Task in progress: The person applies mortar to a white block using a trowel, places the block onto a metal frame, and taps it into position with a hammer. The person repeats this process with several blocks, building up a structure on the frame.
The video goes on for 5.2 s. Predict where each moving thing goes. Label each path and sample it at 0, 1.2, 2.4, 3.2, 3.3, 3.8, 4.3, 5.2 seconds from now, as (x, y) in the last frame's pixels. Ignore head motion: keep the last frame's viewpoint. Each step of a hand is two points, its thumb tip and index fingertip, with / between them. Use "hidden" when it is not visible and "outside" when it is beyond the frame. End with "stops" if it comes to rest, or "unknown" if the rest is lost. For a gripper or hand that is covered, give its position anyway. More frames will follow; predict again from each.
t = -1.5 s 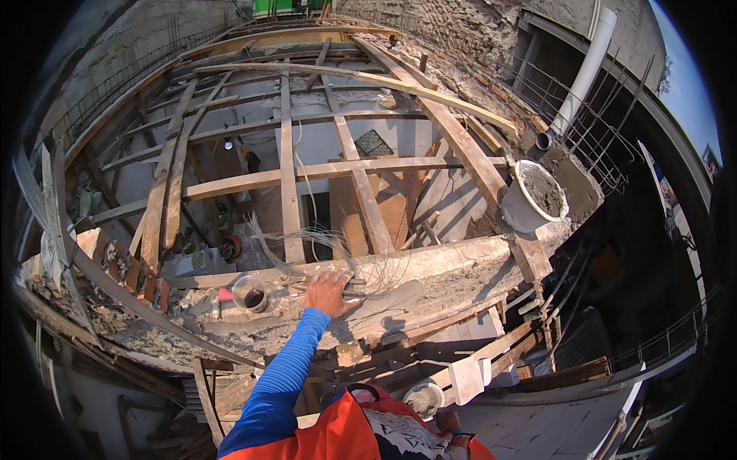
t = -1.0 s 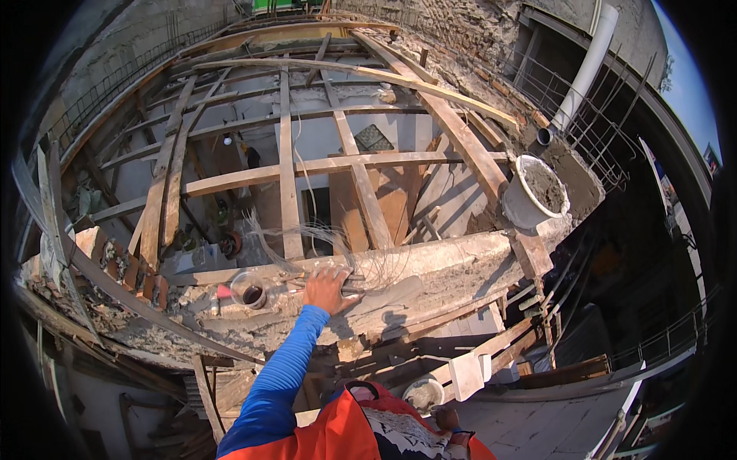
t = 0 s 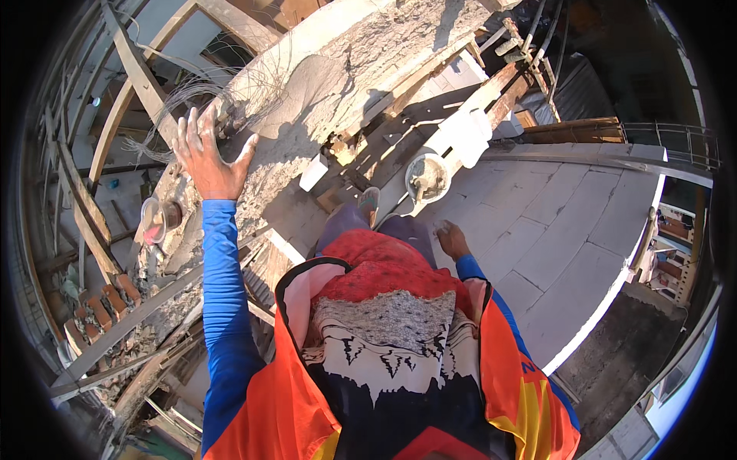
large white building block: (313, 172) (326, 172) (428, 181) (467, 206) (451, 203) (358, 171) (346, 167) (412, 158)
masonry trowel: (423, 184) (423, 184) (423, 184) (425, 189) (425, 190) (426, 193) (418, 188) (454, 325)
left hand: (254, 136)/(214, 104) (332, 182)/(318, 159) (344, 165)/(343, 163) (448, 163)/(428, 160) (438, 174)/(422, 168) (350, 178)/(336, 157) (341, 178)/(326, 157) (388, 145)/(392, 119)
right hand: (436, 230)/(437, 223) (426, 262)/(424, 263) (477, 223)/(481, 216) (499, 252)/(486, 231) (487, 239)/(473, 221) (410, 200)/(419, 201) (406, 194)/(406, 199) (408, 352)/(411, 342)

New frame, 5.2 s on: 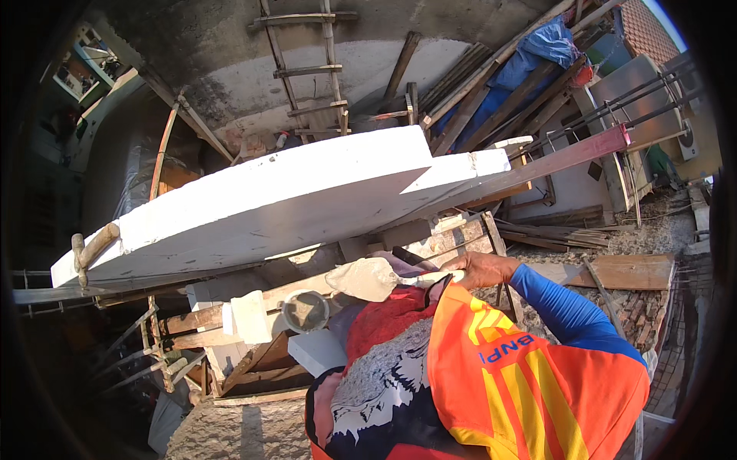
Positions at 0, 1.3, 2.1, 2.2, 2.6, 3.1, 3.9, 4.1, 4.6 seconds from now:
large white building block: (317, 351) (311, 352) (257, 334) (256, 331) (257, 331) (264, 335) stops
white mortar bucket: (305, 310) (305, 310) (305, 310) (305, 310) (305, 310) (305, 310) (316, 323) (325, 325) (321, 307)
masonry trowel: (386, 279) (461, 186) (387, 242) (382, 249) (374, 259) (357, 262) (343, 316) (340, 308) (339, 298)
left hand: (337, 381)/(321, 390) (333, 369)/(314, 380) (262, 335)/(250, 347) (256, 329)/(245, 341) (262, 330)/(247, 343) (306, 333)/(309, 348) (323, 336)/(307, 341) (322, 339)/(305, 343) (321, 329)/(297, 326)
right hand: (449, 296)/(436, 284) (481, 226)/(484, 212) (417, 257)/(417, 249) (414, 263)/(415, 254) (401, 273)/(403, 262) (380, 277)/(386, 269) (352, 316)/(341, 310) (354, 314)/(344, 305) (355, 308)/(349, 297)

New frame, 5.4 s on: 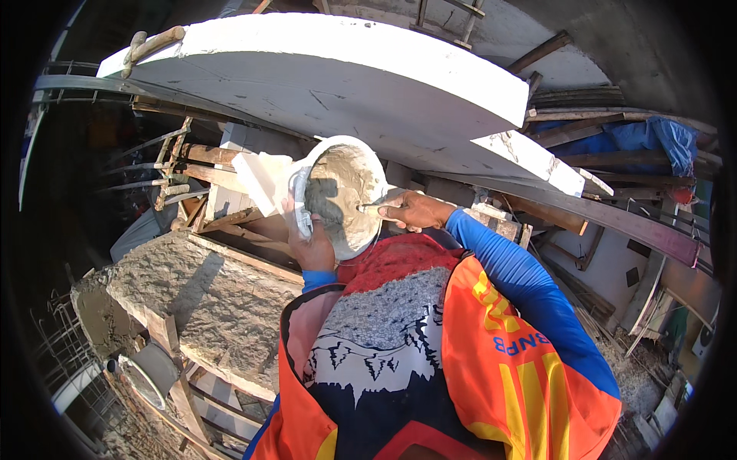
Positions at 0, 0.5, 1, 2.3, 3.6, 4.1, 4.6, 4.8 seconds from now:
white mortar bucket: (340, 198) (345, 200) (341, 193) (377, 194) (394, 204) (412, 194) (403, 202) (405, 204)
masonry trowel: (359, 206) (513, 194) (528, 170) (449, 217) (435, 228) (472, 248) (565, 177) (551, 168)
left hand: (313, 216)/(291, 199) (322, 217)/(303, 201) (317, 207)/(300, 188) (354, 202)/(339, 181) (376, 205)/(376, 178) (391, 195)/(388, 167) (382, 206)/(377, 184) (386, 211)/(377, 191)
right hand: (381, 212)/(381, 215) (530, 249)/(528, 234) (520, 225)/(536, 202) (467, 271)/(462, 259) (439, 266)/(445, 257) (488, 289)/(477, 291) (574, 236)/(583, 226) (565, 219)/(574, 208)

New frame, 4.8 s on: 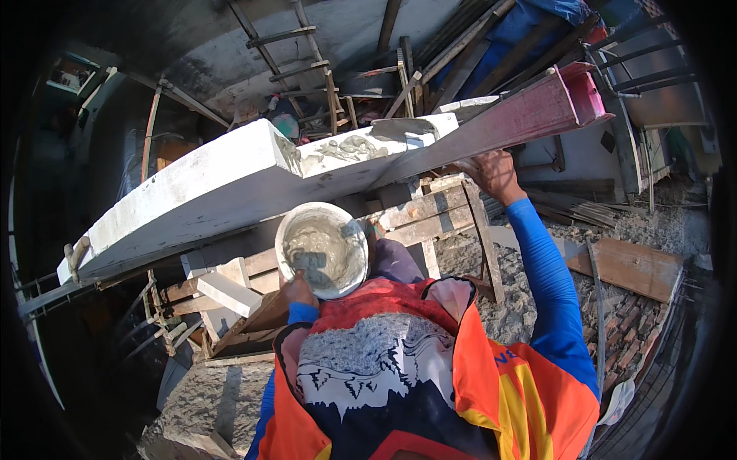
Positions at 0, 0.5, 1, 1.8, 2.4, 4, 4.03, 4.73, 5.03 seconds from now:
white mortar bucket: (321, 250) (343, 243) (366, 239) (346, 243) (314, 244) (334, 241) (334, 243) (321, 247) (321, 247)
masonry trowel: (412, 131) (490, 191) (378, 248) (446, 138) (487, 185) (328, 253) stops
left hand: (303, 268)/(289, 256) (322, 257)/(310, 244) (348, 246)/(343, 215) (329, 259)/(316, 248) (302, 263)/(285, 250) (335, 248)/(326, 247) (334, 250)/(325, 248) (241, 293)/(228, 304) (249, 310)/(238, 319)
right hand: (462, 166)/(464, 149) (496, 229)/(503, 218) (389, 262)/(396, 256) (484, 195)/(488, 171) (486, 196)/(491, 190) (371, 254)/(365, 242) (368, 255)/(362, 244) (333, 259)/(328, 254) (327, 271)/(327, 259)

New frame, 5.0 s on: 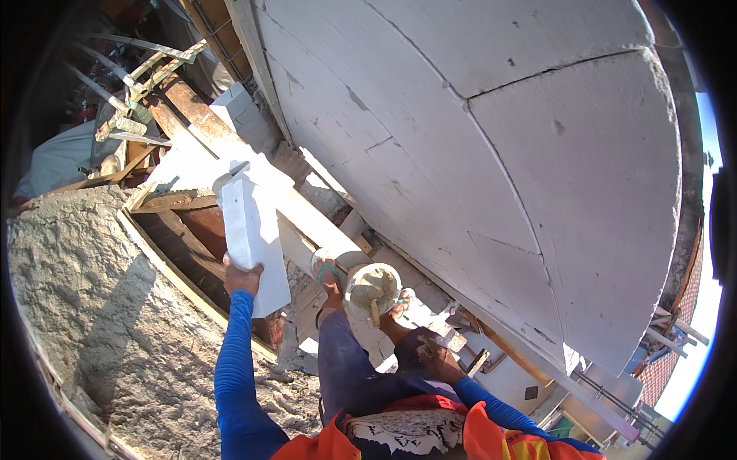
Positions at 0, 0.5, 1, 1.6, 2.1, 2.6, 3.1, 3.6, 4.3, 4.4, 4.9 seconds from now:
large white building block: (253, 242) outside hidden (651, 360) (621, 384) (617, 384) (605, 385) (603, 388) (611, 378) stops
left hand: (258, 267)/(228, 253) outside unknown
right hand: (420, 354)/(421, 339) (437, 406)/(424, 388) (553, 415)/(559, 399) (505, 411)/(505, 403) (496, 411)/(497, 404) (495, 410)/(495, 403) (496, 411)/(498, 403) (501, 409)/(502, 400) (507, 395)/(508, 386) (509, 394)/(509, 385) (625, 421)/(635, 410)

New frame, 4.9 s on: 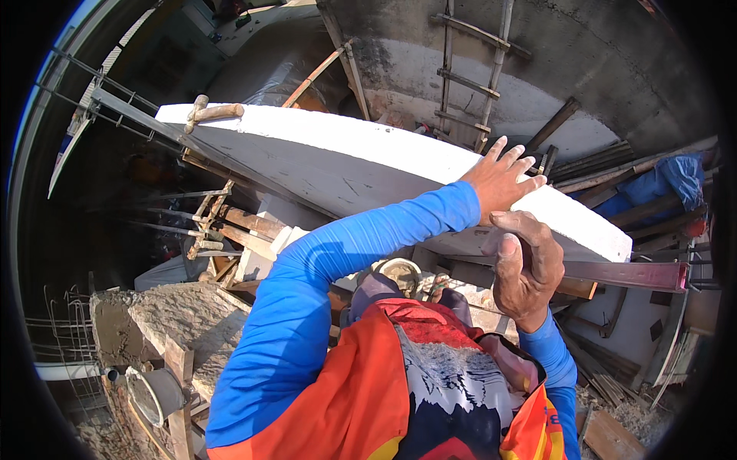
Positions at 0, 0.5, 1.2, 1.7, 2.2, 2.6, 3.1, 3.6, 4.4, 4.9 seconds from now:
large white building block: (564, 224) (561, 231) (561, 231) (592, 239) (578, 234) (578, 234) (583, 238) (581, 239) (588, 247) (574, 228)
wooden-handled ball-peen hammer: (212, 113) (207, 111) (544, 371) (606, 335) (601, 280) (604, 278) (602, 275) (599, 278) (600, 280) (602, 297)
left hand: (515, 212)/(538, 176) (309, 260)/(295, 232) (488, 206)/(513, 178) (541, 225)/(571, 194) (531, 216)/(573, 204) (532, 227)/(541, 201) (536, 231)/(538, 203) (538, 229)/(528, 218) (534, 227)/(538, 209) (546, 234)/(578, 195)
right hand: (482, 240)/(480, 217) (217, 113)/(220, 109) (503, 386)/(519, 370) (600, 330)/(601, 325) (586, 293)/(588, 287) (588, 294)/(588, 288) (588, 293)/(589, 287) (586, 292)/(587, 284) (586, 294)/(586, 289) (587, 304)/(595, 300)

